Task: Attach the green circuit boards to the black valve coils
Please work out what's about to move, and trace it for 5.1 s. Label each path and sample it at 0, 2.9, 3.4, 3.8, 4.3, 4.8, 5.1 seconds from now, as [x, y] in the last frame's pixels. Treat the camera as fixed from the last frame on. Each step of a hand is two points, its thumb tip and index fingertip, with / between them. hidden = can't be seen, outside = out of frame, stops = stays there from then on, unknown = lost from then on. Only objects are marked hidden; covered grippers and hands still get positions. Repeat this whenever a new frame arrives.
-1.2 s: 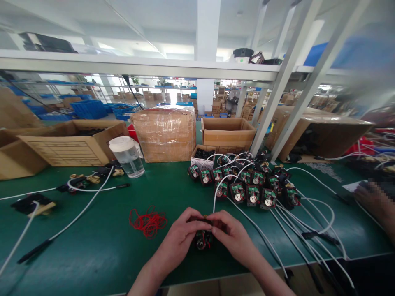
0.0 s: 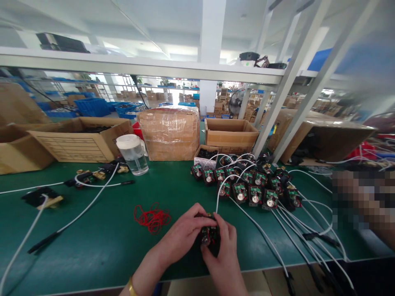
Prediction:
small black part: hidden hidden hidden hidden [206, 145] [225, 220] [219, 230]
left hand: [205, 225]/[222, 225] [204, 244]/[201, 231] [205, 244]/[207, 233] [204, 244]/[203, 230] [206, 243]/[204, 231] stops
right hand: [210, 246]/[214, 216] [198, 154]/[200, 152] [200, 157]/[202, 154] unknown

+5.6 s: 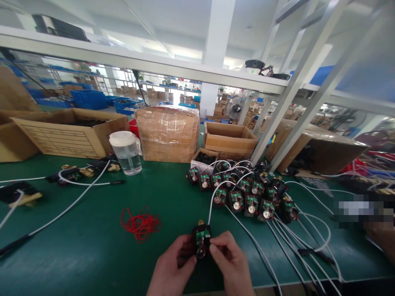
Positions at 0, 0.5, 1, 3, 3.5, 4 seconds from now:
black valve coil with green board and white cable: [202, 240] [202, 239] [202, 240] [199, 238] [205, 219] [205, 196]
left hand: [196, 258]/[199, 243] [194, 260]/[199, 227] [191, 260]/[198, 226] [194, 257]/[195, 225] unknown
right hand: [213, 246]/[211, 248] [209, 245]/[209, 243] [207, 241]/[207, 231] [214, 218]/[212, 216] [240, 182]/[231, 182] unknown

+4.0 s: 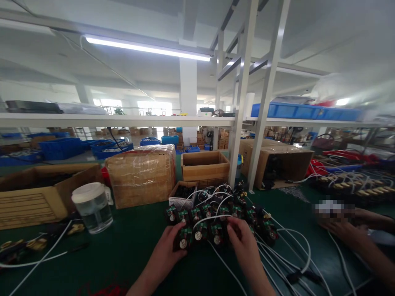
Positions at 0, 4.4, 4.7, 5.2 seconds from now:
black valve coil with green board and white cable: [184, 238] [193, 242] stops
black valve coil with green board and white cable: hidden outside [160, 290] outside
left hand: [182, 254]/[186, 224] outside outside outside/[171, 280]

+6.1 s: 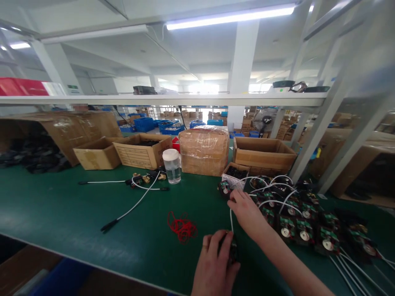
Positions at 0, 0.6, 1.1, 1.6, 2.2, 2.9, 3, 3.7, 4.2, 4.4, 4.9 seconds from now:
left hand: [229, 266]/[233, 234] [178, 221]/[181, 224] [187, 239]/[190, 244] [186, 205]/[183, 208] [197, 203]/[194, 207] [186, 181]/[185, 187] [185, 180]/[183, 186] [178, 192]/[179, 193] [186, 213]/[186, 210] [190, 216]/[186, 200] [183, 228]/[186, 223]
right hand: [236, 205]/[231, 209] [245, 224]/[235, 216] [247, 248]/[238, 240] [251, 246]/[241, 238] [231, 217]/[222, 213] [193, 226]/[193, 224] [194, 227]/[195, 225] [194, 197]/[194, 203] [194, 198]/[196, 205] [190, 200]/[192, 207] [183, 200]/[186, 209]

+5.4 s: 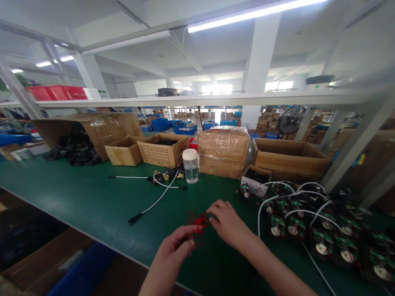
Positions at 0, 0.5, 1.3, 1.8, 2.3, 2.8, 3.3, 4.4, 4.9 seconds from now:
single red wire: [199, 238] [209, 237] [222, 248] [222, 252] [227, 225] [263, 233] hidden hidden [281, 274]
left hand: [194, 242]/[200, 230] [202, 256]/[213, 240] [216, 247]/[218, 252] [216, 254]/[219, 260] [193, 232]/[193, 237] [195, 226]/[199, 216] [253, 231]/[290, 248] [269, 240]/[286, 249] [277, 273]/[278, 269]
right hand: [212, 220]/[206, 218] [214, 239]/[211, 240] [231, 251]/[228, 252] [230, 254]/[227, 255] [242, 228]/[243, 229] [266, 231]/[266, 231] [292, 262]/[286, 260] [290, 268]/[290, 283] [289, 280]/[288, 285]

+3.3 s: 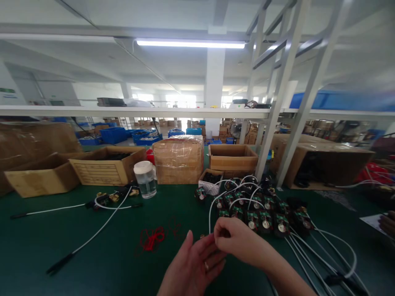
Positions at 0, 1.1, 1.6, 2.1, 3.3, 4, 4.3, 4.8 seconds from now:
single red wire: hidden hidden [217, 259] [217, 273] [220, 265] [209, 245] [208, 243] [205, 240]
left hand: [193, 229]/[220, 234] [203, 233]/[223, 236] [209, 259]/[216, 256] [211, 282]/[214, 284] [212, 270]/[217, 277] [202, 249]/[206, 256] [201, 246]/[205, 253] [197, 244]/[200, 247]
right hand: [222, 245]/[218, 245] [221, 251]/[221, 263] [223, 261]/[222, 266] [223, 269]/[221, 276] [226, 262]/[226, 266] [214, 245]/[215, 250] [213, 240]/[213, 246] [211, 239]/[209, 245]

